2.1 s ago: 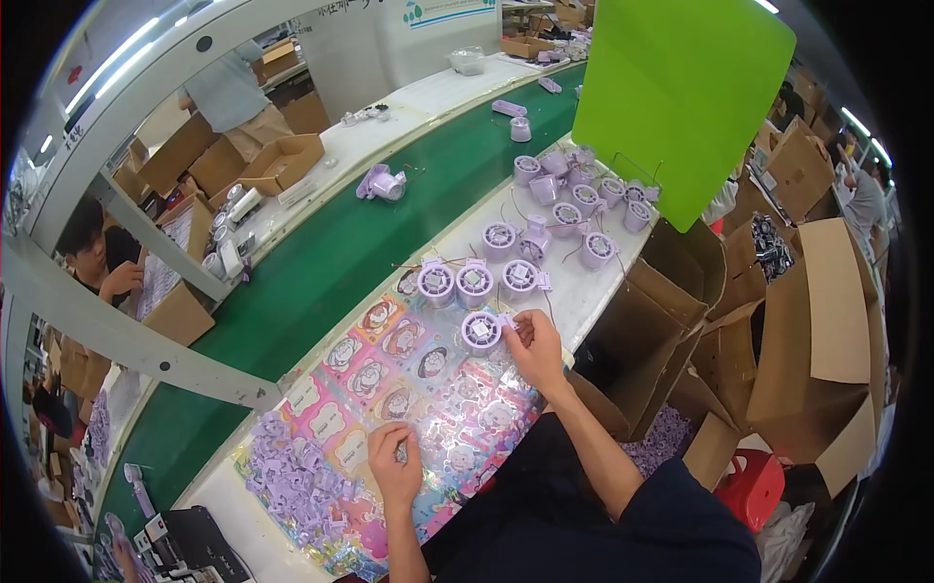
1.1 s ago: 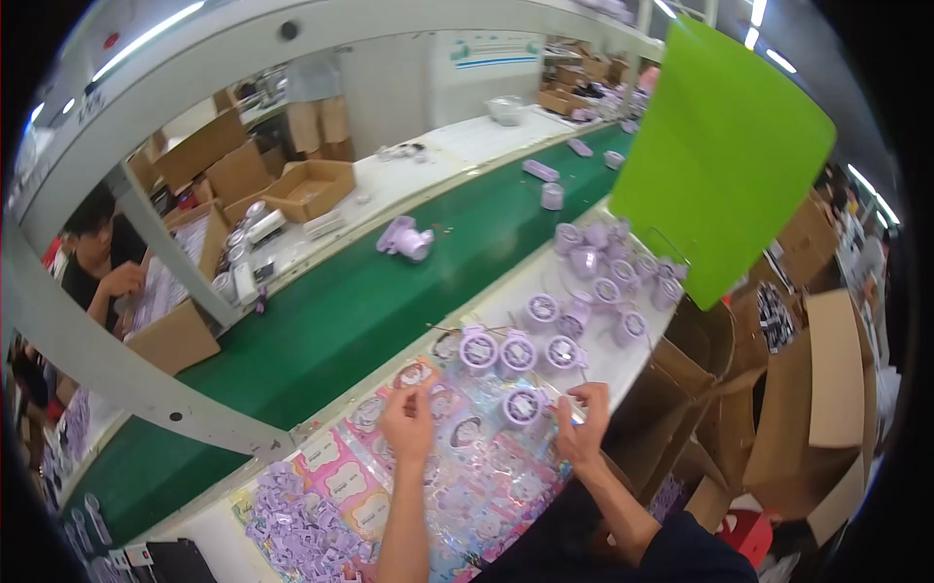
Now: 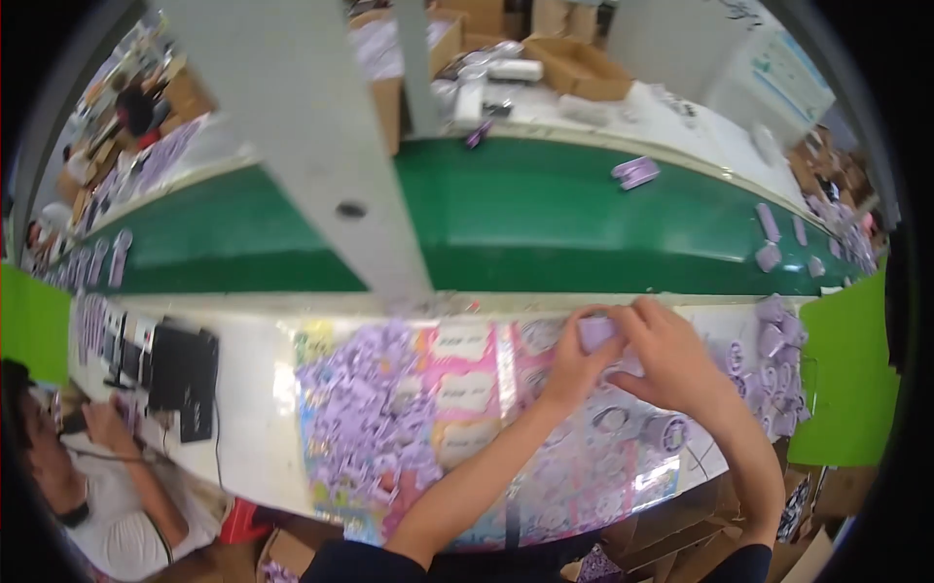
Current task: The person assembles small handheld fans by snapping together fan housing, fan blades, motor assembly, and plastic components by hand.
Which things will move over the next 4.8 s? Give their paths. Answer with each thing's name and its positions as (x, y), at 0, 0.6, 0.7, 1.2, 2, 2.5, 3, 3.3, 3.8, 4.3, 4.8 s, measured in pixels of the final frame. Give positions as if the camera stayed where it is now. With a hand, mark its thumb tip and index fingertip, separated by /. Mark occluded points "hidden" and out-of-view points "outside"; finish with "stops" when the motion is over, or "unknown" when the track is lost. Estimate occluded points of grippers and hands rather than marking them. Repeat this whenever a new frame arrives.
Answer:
purple round fan head with wires: (597, 335) (592, 330) (576, 318) (544, 320) (531, 335) (530, 338) (559, 315) (559, 332) (578, 346) (580, 328) (601, 291)
purple fan handle shell: (635, 172) (635, 172) (635, 172) (635, 172) (635, 172) (635, 172) (635, 172) (539, 164) (485, 252) (475, 259) (468, 255)
small purple hinge cover: hidden hidden hidden (560, 290) (551, 306) (541, 306) (573, 289) (563, 294) (569, 307) (565, 300) (570, 285)
left hand: (620, 335)/(600, 302) (610, 346)/(590, 302) (591, 329)/(568, 288) (555, 327)/(547, 292) (532, 315)/(533, 304) (526, 309)/(529, 306) (540, 173)/(518, 133) (540, 185)/(527, 142) (512, 283)/(481, 239) (476, 285)/(514, 251) (480, 280)/(499, 240)
right hand: (616, 369)/(617, 316) (426, 378)/(416, 368) (429, 384)/(424, 369) (577, 295)/(569, 281) (553, 314)/(546, 294) (547, 307)/(540, 294) (564, 294)/(565, 275) (564, 295)/(558, 279) (574, 294)/(567, 292) (547, 344)/(578, 284) (592, 323)/(599, 280)

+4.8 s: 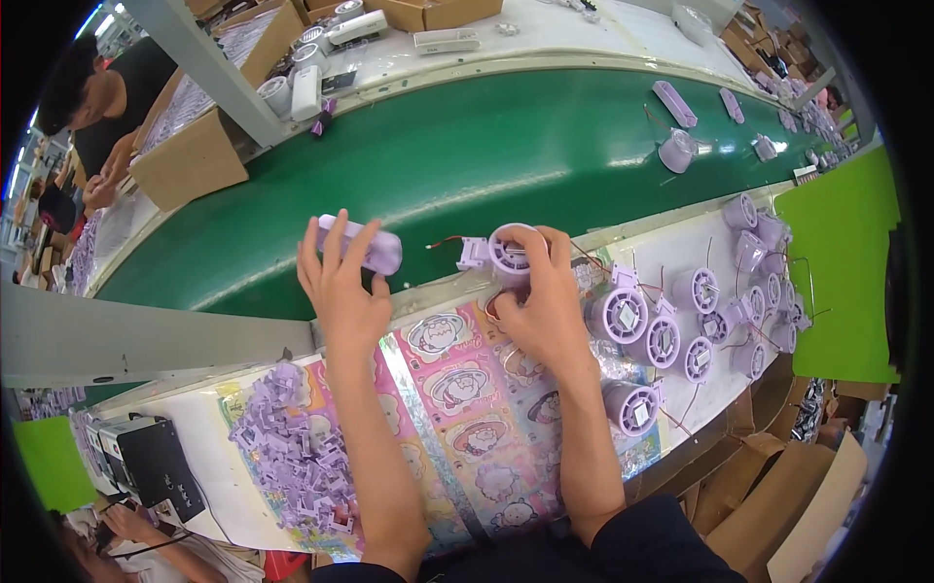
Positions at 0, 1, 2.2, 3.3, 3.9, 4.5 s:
purple round fan head with wires: (512, 252) (522, 266) (467, 205) (360, 184) (341, 189) (286, 212)
purple fan handle shell: (359, 245) (452, 290) (428, 264) (369, 260) (352, 239) (302, 283)
small purple hinge cover: (473, 254) (481, 282) (442, 241) (364, 221) (347, 221) (293, 247)
left hand: (373, 274)/(376, 224) (470, 314)/(457, 260) (433, 247)/(421, 224) (354, 239)/(327, 224) (389, 247)/(382, 241) (461, 241)/(464, 235)
right hand: (514, 292)/(508, 238) (520, 284)/(510, 230) (525, 260)/(537, 213) (470, 291)/(468, 264) (468, 292)/(466, 282) (346, 456)/(332, 445)

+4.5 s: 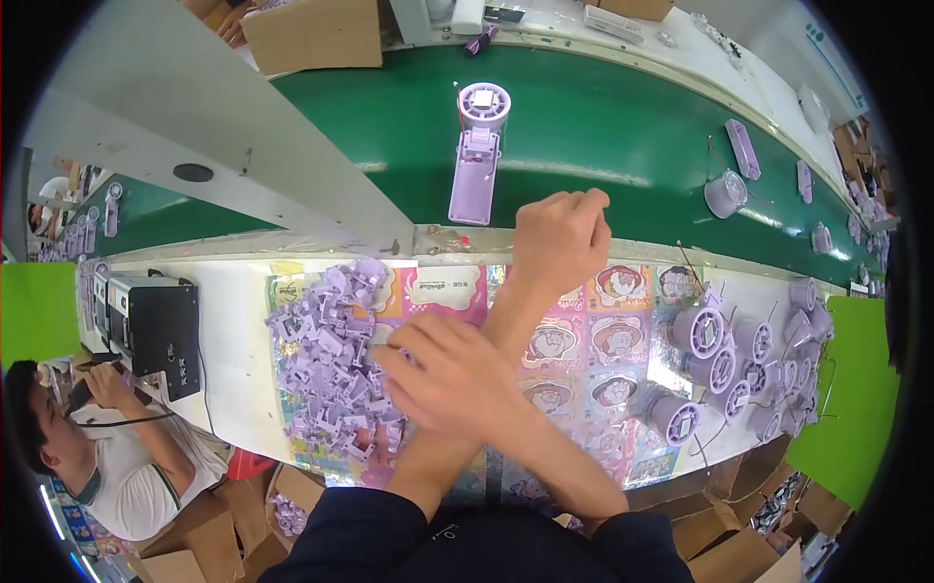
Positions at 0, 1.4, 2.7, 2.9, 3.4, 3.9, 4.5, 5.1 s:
purple round fan head with wires: (725, 194) (725, 194) (565, 208) (572, 220) (582, 238) (581, 249) (566, 241) (558, 230)
purple fan handle shell: (743, 149) (743, 149) (743, 149) (743, 149) (743, 149) (743, 149) (743, 149) (678, 114)
small purple hinge cover: hidden (655, 227) (591, 211) (592, 206) (591, 225) (580, 227) (564, 210) (570, 198)
left hand: (594, 209)/(601, 205) (587, 202)/(588, 179) (543, 188)/(537, 171) (555, 201)/(541, 181) (572, 223)/(574, 211) (567, 224)/(563, 226) (541, 203)/(547, 210) (546, 195)/(553, 201)
right hand: (407, 377)/(399, 361) (656, 226)/(666, 208) (593, 237)/(596, 223) (593, 233)/(597, 220) (586, 240)/(601, 215) (577, 240)/(578, 221) (607, 224)/(614, 216) (638, 160)/(663, 145)

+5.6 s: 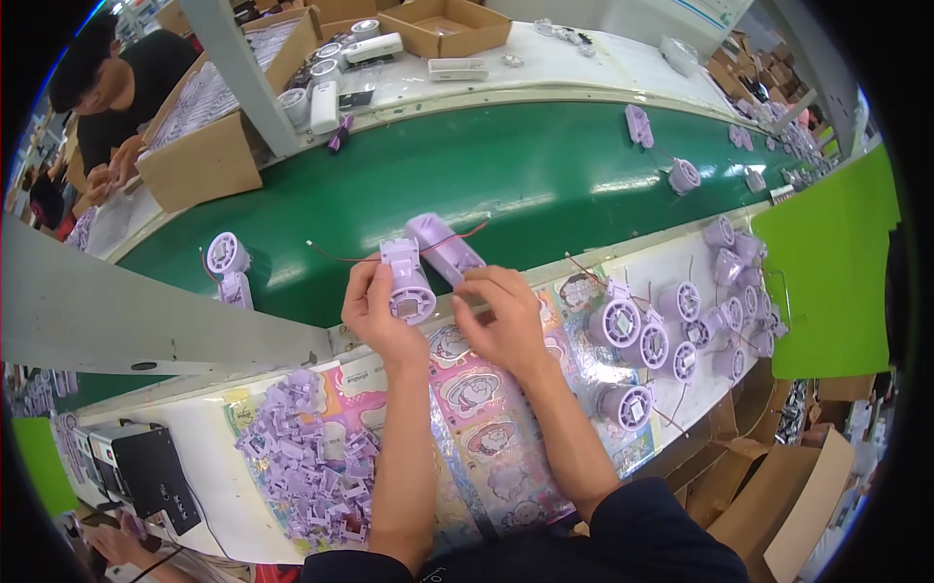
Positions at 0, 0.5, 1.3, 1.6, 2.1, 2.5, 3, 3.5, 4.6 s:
purple round fan head with wires: (409, 294) (493, 273) (536, 263) (548, 260) (535, 265) (528, 268) (532, 265) (421, 215) (405, 170)
purple fan handle shell: (445, 249) (403, 272) (453, 275) (465, 290) (455, 287) (464, 294) (459, 290) (410, 279) (401, 236)
small purple hinge cover: (398, 254) (523, 239) (521, 269) (525, 268) (505, 276) (497, 283) (495, 279) (417, 250) (402, 205)
left hand: (384, 268)/(392, 266) (448, 270)/(465, 229) (446, 292)/(450, 242) (469, 304)/(472, 259) (470, 306)/(459, 267) (480, 311)/(469, 263) (478, 296)/(472, 270) (412, 261)/(401, 252) (462, 274)/(454, 267)
right hand: (459, 299)/(463, 286) (457, 312)/(501, 240) (527, 280)/(530, 224) (531, 279)/(553, 234) (528, 285)/(529, 231) (529, 289)/(524, 235) (527, 290)/(512, 238) (424, 362)/(425, 341) (487, 290)/(490, 281)

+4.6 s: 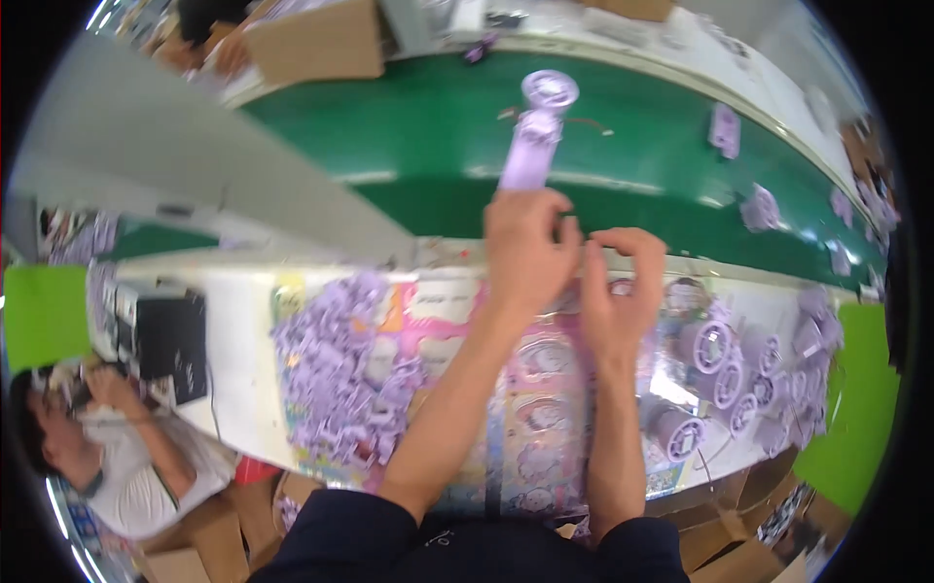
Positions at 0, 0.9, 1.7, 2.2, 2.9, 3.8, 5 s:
purple round fan head with wires: (549, 95) (365, 101) stops
purple fan handle shell: (527, 162) (322, 169) stops
small purple hinge cover: (539, 128) (518, 127) stops
purple round fan head with wires: (759, 208) (759, 208) (759, 208) (739, 201) (555, 235) (568, 270) (557, 288)
small purple hinge cover: hidden hidden (613, 219) (615, 221) (618, 224) (597, 231) (590, 255)
left hand: (570, 228)/(564, 217) (602, 264)/(599, 264) (595, 237)/(602, 230) (739, 212)/(748, 163) (573, 248)/(563, 176) (581, 288)/(600, 233) (569, 257)/(566, 254)
right hand: (594, 252)/(601, 243) (421, 383)/(411, 370) (621, 229)/(618, 196) (565, 239)/(586, 207) (620, 230)/(627, 209) (598, 240)/(597, 222) (586, 266)/(581, 250)

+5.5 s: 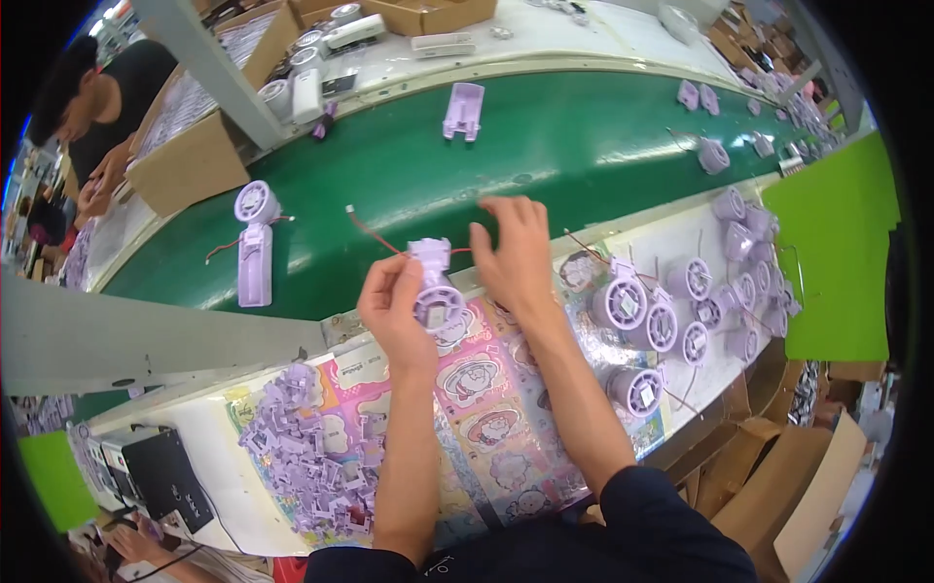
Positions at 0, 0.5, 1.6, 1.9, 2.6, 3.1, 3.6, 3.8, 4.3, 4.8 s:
purple round fan head with wires: (436, 302) (440, 299) (573, 430) (566, 426) (578, 462) (575, 454) (432, 174) (378, 160) (366, 175) (366, 175)
purple fan handle shell: (463, 111) (435, 144) (472, 396) (497, 401) (507, 447) (500, 427) (397, 234) (366, 215) (361, 241) (361, 241)
small purple hinge cover: (429, 254) (434, 250) (613, 423) (558, 434) (540, 470) (538, 454) (414, 206) (373, 189) (363, 209) (363, 209)
left hand: (409, 261)/(413, 260) (414, 256)/(419, 257) (581, 426)/(588, 401) (475, 402)/(509, 363) (504, 474)/(512, 419) (524, 445)/(517, 403) (417, 211)/(408, 217) (371, 188)/(361, 196) (369, 274)/(355, 249) (460, 407)/(463, 393)
right hand: (479, 224)/(483, 198) (456, 169)/(454, 162) (523, 452)/(575, 394) (543, 433)/(569, 394) (567, 458)/(576, 429) (573, 440)/(587, 418) (541, 416)/(548, 399) (536, 416)/(542, 401) (539, 413)/(545, 404) (545, 409)/(549, 403)

